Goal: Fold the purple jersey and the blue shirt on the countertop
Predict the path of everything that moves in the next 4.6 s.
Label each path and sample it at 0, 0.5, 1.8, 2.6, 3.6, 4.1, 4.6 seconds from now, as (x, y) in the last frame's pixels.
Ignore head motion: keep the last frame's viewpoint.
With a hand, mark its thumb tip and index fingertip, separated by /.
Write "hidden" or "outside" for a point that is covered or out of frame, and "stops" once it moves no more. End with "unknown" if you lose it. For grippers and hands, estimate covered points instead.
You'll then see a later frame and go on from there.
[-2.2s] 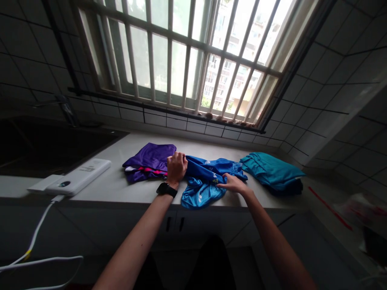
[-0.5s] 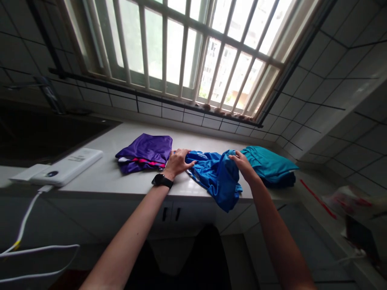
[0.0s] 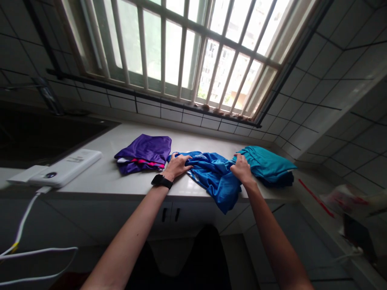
blue marathon T-shirt: (215, 175) (211, 183) (207, 189) (205, 200) (215, 185) (189, 195) (185, 189)
left hand: (192, 166)/(192, 161) (187, 156)/(189, 155) (200, 176)/(202, 180) (197, 144)/(195, 149) (208, 177)/(204, 175) (205, 144)/(203, 147) (157, 146)/(152, 144)
right hand: (234, 166)/(231, 157) (216, 189)/(215, 188) (216, 178)/(208, 175) (213, 192)/(206, 175) (234, 145)/(228, 149) (205, 171)/(204, 155) (227, 154)/(224, 153)

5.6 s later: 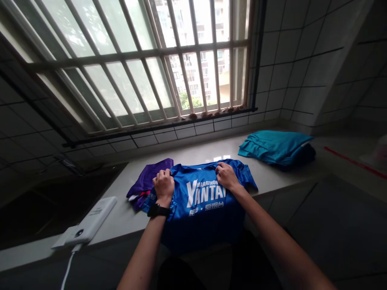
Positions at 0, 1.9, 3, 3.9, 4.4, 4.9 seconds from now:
left hand: (168, 176)/(171, 174) (181, 180)/(182, 175) (128, 195)/(129, 195) (188, 176)/(188, 170) (192, 177)/(192, 170) (192, 178)/(192, 169)

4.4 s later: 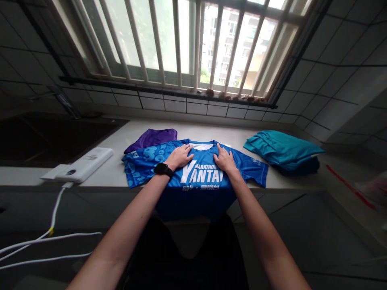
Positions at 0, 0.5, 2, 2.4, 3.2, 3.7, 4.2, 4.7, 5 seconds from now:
left hand: (192, 155)/(193, 147) (192, 155)/(193, 147) (193, 153)/(193, 148) (192, 154)/(193, 148) (192, 154)/(193, 148) (192, 154)/(193, 148) (197, 160)/(200, 152) (141, 160)/(128, 159) (139, 150)/(131, 154)
right hand: (214, 154)/(215, 146) (215, 154)/(217, 146) (257, 162)/(257, 160) (245, 155)/(243, 154) (226, 159)/(226, 158) (227, 156)/(226, 151) (222, 160)/(222, 153) stops

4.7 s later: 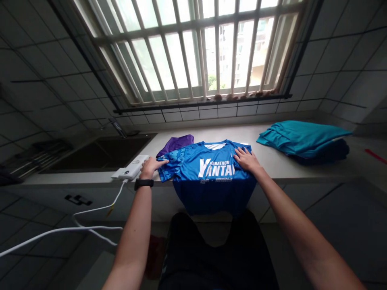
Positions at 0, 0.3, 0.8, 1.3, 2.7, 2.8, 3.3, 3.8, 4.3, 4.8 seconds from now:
left hand: (168, 161)/(159, 162) (165, 153)/(161, 156) (191, 145)/(184, 146) (192, 161)/(186, 162) (193, 156)/(193, 152) (191, 157)/(187, 152) (182, 147)/(182, 148) (186, 149)/(180, 143) (187, 151)/(187, 148) (188, 142)/(187, 137)
right hand: (234, 155)/(234, 149) (234, 156)/(234, 149) (234, 156)/(235, 149) (233, 155)/(234, 149) (234, 155)/(234, 149) (234, 155)/(234, 149) (234, 155)/(234, 149) (238, 147)/(238, 147) (233, 152)/(235, 147) (235, 144)/(234, 141)

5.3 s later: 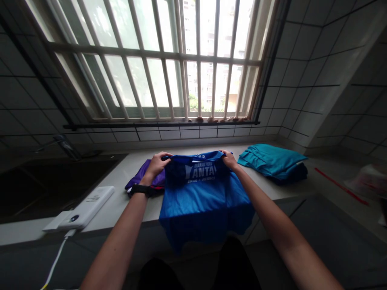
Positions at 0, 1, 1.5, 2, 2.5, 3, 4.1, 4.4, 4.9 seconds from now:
blue marathon T-shirt: (204, 196) (205, 196) (205, 187) (210, 191) (210, 193) (210, 181) (208, 180) (207, 179) (208, 183)
left hand: (173, 159)/(173, 158) (177, 188)/(180, 188) (181, 168)/(183, 168) (175, 190)/(173, 188) (175, 204)/(179, 205) (176, 186)/(184, 183) (186, 198)/(192, 199) (184, 202)/(187, 203) (191, 200)/(193, 199)
right hand: (218, 153)/(215, 154) (230, 185)/(227, 186) (223, 166)/(219, 166) (241, 183)/(247, 185) (243, 206)/(229, 197) (239, 189)/(225, 179) (241, 182)/(240, 184) (245, 190)/(250, 195) (241, 185)/(240, 188)

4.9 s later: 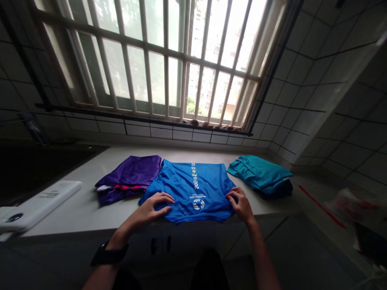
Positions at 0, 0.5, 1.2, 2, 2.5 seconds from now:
left hand: (172, 208)/(174, 207) (166, 198)/(169, 196) (158, 198)/(161, 195) stops
right hand: (228, 196)/(227, 199) (228, 195)/(226, 189) stops

